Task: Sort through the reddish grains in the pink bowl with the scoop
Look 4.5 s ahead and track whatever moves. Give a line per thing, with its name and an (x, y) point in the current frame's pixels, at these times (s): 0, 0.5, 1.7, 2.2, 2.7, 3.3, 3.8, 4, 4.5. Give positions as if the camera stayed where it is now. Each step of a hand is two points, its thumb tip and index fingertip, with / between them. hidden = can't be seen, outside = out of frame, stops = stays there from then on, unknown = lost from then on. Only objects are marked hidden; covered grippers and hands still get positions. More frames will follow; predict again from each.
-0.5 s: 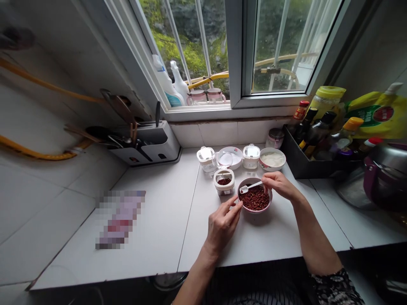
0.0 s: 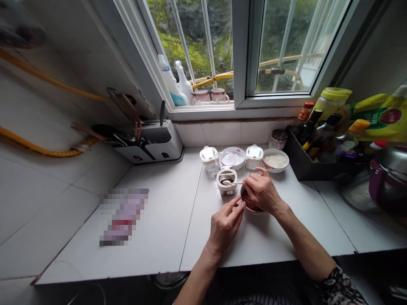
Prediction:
small white plastic scoop: (234, 183) (255, 184) (254, 192) (255, 190) (255, 187) (255, 186) (255, 185) (255, 185) (248, 171)
right hand: (244, 182)/(245, 190) (264, 173)/(266, 179) (259, 181)/(261, 188) (261, 179)/(265, 186) (264, 176)/(267, 184) (264, 176)/(267, 183) (264, 175)/(267, 183) (264, 175)/(267, 183) (260, 165)/(261, 175)

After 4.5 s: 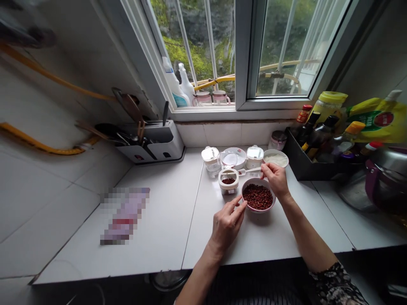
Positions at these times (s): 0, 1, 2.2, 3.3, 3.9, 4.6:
small white plastic scoop: (249, 170) (254, 189) stops
right hand: (261, 165)/(262, 174) (259, 181)/(264, 190) (261, 178)/(265, 186) stops

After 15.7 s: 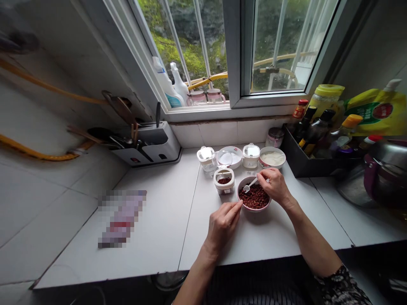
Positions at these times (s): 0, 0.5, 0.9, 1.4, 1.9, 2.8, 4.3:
small white plastic scoop: (251, 185) (248, 184) (249, 184) (247, 176) (236, 173) (247, 188) (243, 171)
right hand: (257, 174)/(260, 183) (256, 173)/(259, 183) (257, 172)/(259, 182) (258, 166)/(258, 177) (247, 171)/(245, 178) (254, 175)/(258, 186) (254, 163)/(253, 174)

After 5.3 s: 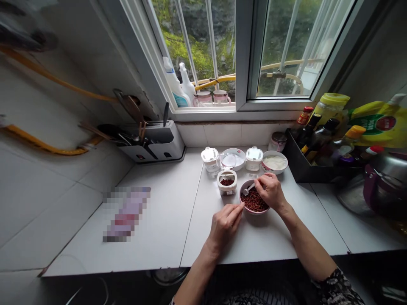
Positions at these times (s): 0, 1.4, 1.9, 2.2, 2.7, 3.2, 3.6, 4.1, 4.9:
small white plastic scoop: (249, 188) (251, 189) (251, 187) (244, 174) (242, 174) (252, 195) (253, 191) (254, 189) (246, 173)
right hand: (255, 179)/(256, 188) (260, 176)/(262, 187) (260, 174)/(262, 185) (256, 166)/(256, 178) (255, 171)/(253, 178) (255, 182)/(262, 193) (259, 179)/(263, 188) (260, 176)/(265, 187) (256, 165)/(257, 177)

